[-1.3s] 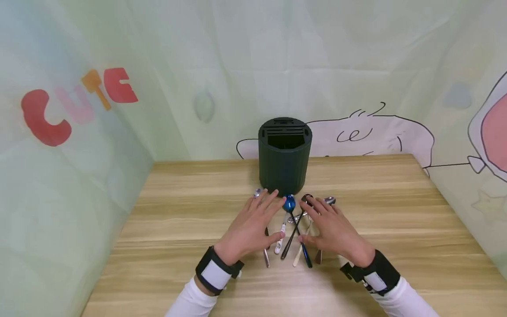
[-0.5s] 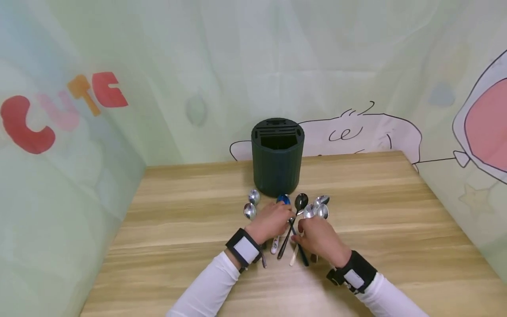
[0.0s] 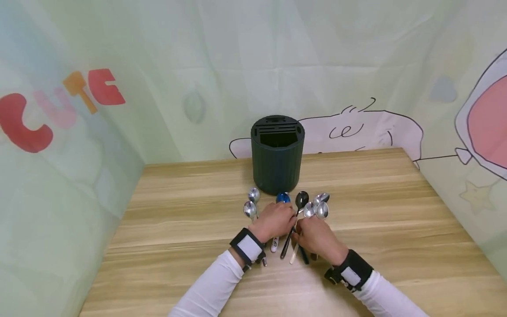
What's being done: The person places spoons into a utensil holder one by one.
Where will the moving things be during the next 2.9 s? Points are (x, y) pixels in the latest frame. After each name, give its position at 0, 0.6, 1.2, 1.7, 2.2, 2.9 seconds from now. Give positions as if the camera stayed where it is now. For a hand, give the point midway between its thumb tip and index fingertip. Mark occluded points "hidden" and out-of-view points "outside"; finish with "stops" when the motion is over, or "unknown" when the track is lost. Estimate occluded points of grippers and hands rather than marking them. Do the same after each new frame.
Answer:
black spoon: (293, 224) (293, 222) (293, 209) (295, 204) (294, 195) (287, 155)
left hand: (283, 218) (282, 221) (284, 211) (286, 207) (284, 198) (274, 163)
right hand: (286, 233) (286, 231) (289, 202) (286, 196) (285, 187) (276, 152)

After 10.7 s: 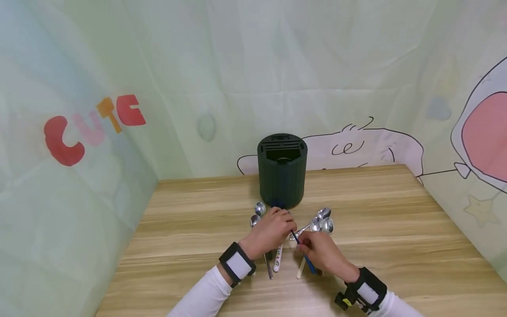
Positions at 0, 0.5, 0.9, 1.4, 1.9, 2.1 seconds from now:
metallic blue spoon: (296, 238) (295, 221) (293, 222) (295, 221) (293, 195) (294, 181)
left hand: (283, 230) (277, 208) (284, 217) (286, 218) (284, 197) (284, 182)
right hand: (288, 245) (287, 233) (283, 235) (287, 210) (283, 188) (284, 174)

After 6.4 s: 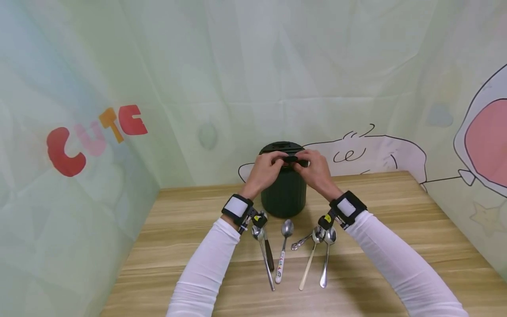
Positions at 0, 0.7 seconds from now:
left hand: (275, 157) (264, 150)

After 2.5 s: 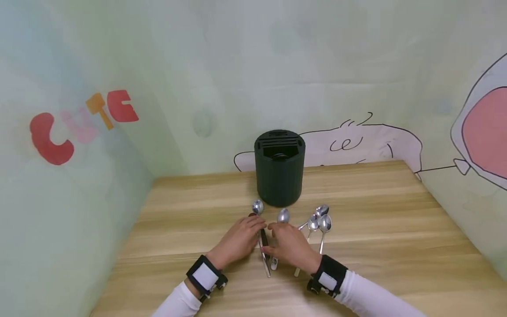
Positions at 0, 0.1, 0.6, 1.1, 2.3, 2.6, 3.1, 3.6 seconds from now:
silver spoon with dark brown handle: (263, 232) (263, 232) (258, 235) (255, 237) (261, 199) (263, 201) (263, 202) (278, 202)
left hand: (252, 229) (255, 231) (252, 237) (252, 239) (237, 192) (254, 200) (258, 203) (271, 203)
right hand: (255, 237) (256, 241) (261, 250) (260, 249) (261, 223) (261, 224) (264, 212) (269, 194)

